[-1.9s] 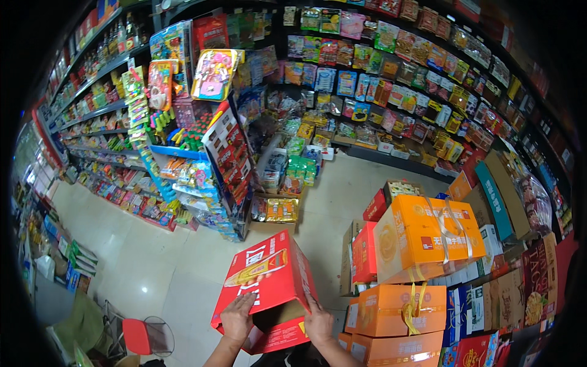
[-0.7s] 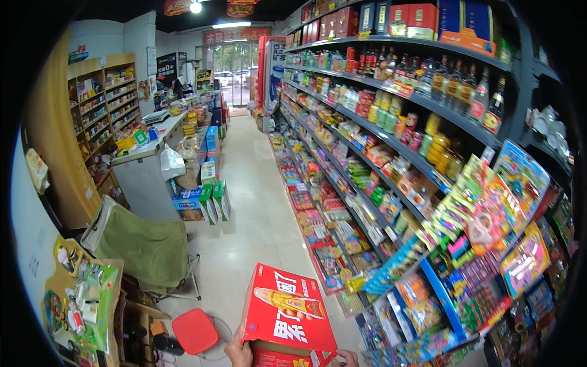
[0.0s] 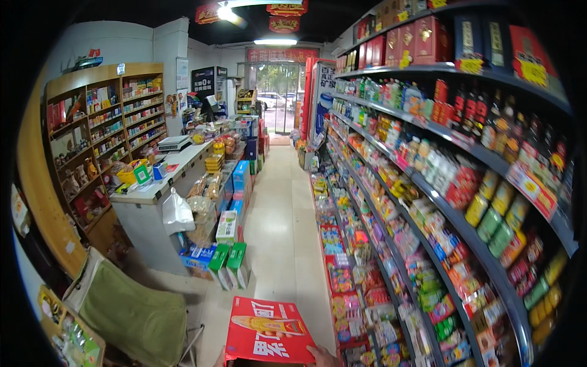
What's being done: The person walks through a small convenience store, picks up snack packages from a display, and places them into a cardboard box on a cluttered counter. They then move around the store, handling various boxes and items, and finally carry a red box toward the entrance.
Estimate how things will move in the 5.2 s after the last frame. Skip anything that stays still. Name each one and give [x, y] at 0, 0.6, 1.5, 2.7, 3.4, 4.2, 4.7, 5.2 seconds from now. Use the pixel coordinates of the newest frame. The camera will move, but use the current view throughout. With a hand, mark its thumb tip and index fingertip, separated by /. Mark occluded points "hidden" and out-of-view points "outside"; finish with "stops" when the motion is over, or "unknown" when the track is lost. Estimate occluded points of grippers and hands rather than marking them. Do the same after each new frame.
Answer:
empty red energy drink carton: [269, 334] [292, 221] [290, 156] [284, 130] [280, 122] [277, 116] [272, 112] [271, 110]
left hand: [232, 360]/[226, 350] [269, 231]/[268, 221] [277, 163]/[273, 161] [274, 132]/[275, 130] [271, 126]/[271, 125] [272, 117]/[272, 116] [269, 113]/[270, 112] [267, 110]/[268, 110]
right hand: [307, 362]/[310, 347] [315, 237]/[317, 229] [305, 160]/[304, 156] [296, 134]/[296, 133] [288, 124]/[289, 124] [282, 117]/[282, 118] [276, 112]/[277, 113] [275, 110]/[274, 110]

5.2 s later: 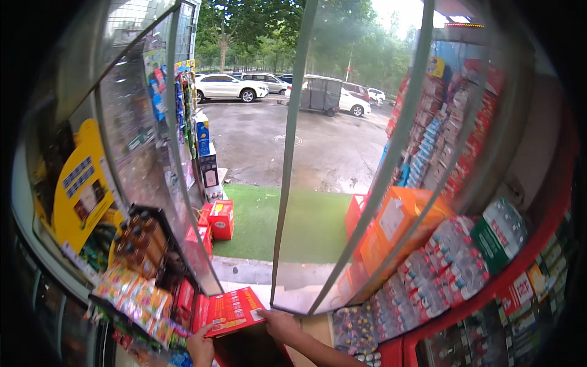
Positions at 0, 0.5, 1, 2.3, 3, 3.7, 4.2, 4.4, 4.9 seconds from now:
empty red energy drink carton: [237, 326] [249, 231] [289, 181] [241, 125] [174, 119] [167, 126] [167, 127] [167, 128] [176, 126]
left hand: [207, 340]/[210, 327] [225, 227]/[227, 218] [277, 178]/[281, 174] [235, 127]/[231, 125] [212, 143]/[209, 143] [216, 151]/[213, 152] [218, 149]/[215, 150] [221, 153]/[220, 155] [228, 155]/[226, 157]
right hand: [269, 322]/[260, 312] [270, 215]/[265, 210] [311, 187]/[310, 183] [255, 124]/[253, 121] [187, 111]/[185, 107] [180, 124]/[180, 120] [182, 125]/[181, 123] [182, 127]/[181, 125] [213, 145]/[212, 144]

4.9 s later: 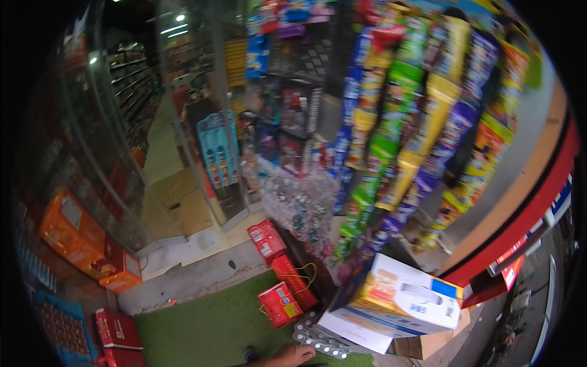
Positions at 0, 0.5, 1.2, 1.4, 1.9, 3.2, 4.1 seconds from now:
left hand: [311, 356]/[312, 353] [185, 326]/[185, 325] [151, 270]/[153, 273] [143, 249]/[146, 251] [141, 175]/[143, 173] [124, 179]/[124, 180] [131, 153]/[132, 154]
right hand: outside [295, 338]/[297, 337] [241, 268]/[243, 272] [225, 247]/[228, 250] [188, 206]/[192, 208] [174, 155]/[177, 158] [174, 143]/[175, 146]

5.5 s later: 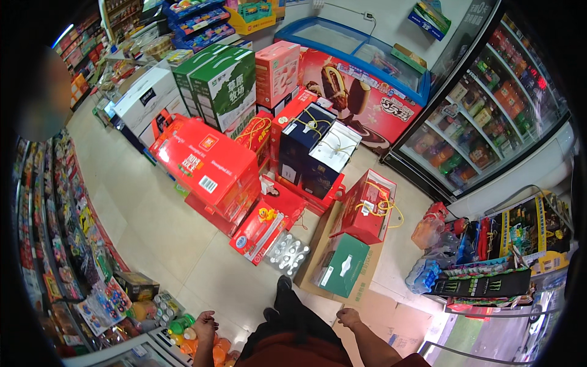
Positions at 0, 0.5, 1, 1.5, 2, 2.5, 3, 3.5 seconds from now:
red gift box with yellow duck: [258, 233] [258, 233] [262, 234] [263, 227] [273, 245] [277, 236] [246, 154] [181, 122]
left hand: [211, 320]/[213, 313] [208, 180]/[206, 163] [227, 171]/[222, 154] [223, 178]/[220, 157] [227, 180]/[226, 157] [233, 172]/[231, 151] [214, 150]/[225, 148] [142, 157]/[157, 149]
right hand: [337, 314]/[337, 315] [287, 270]/[287, 271] [256, 245]/[257, 247] [258, 237]/[253, 241] [273, 251]/[269, 257] [293, 245]/[292, 249] [287, 145]/[280, 153] [177, 85]/[179, 96]

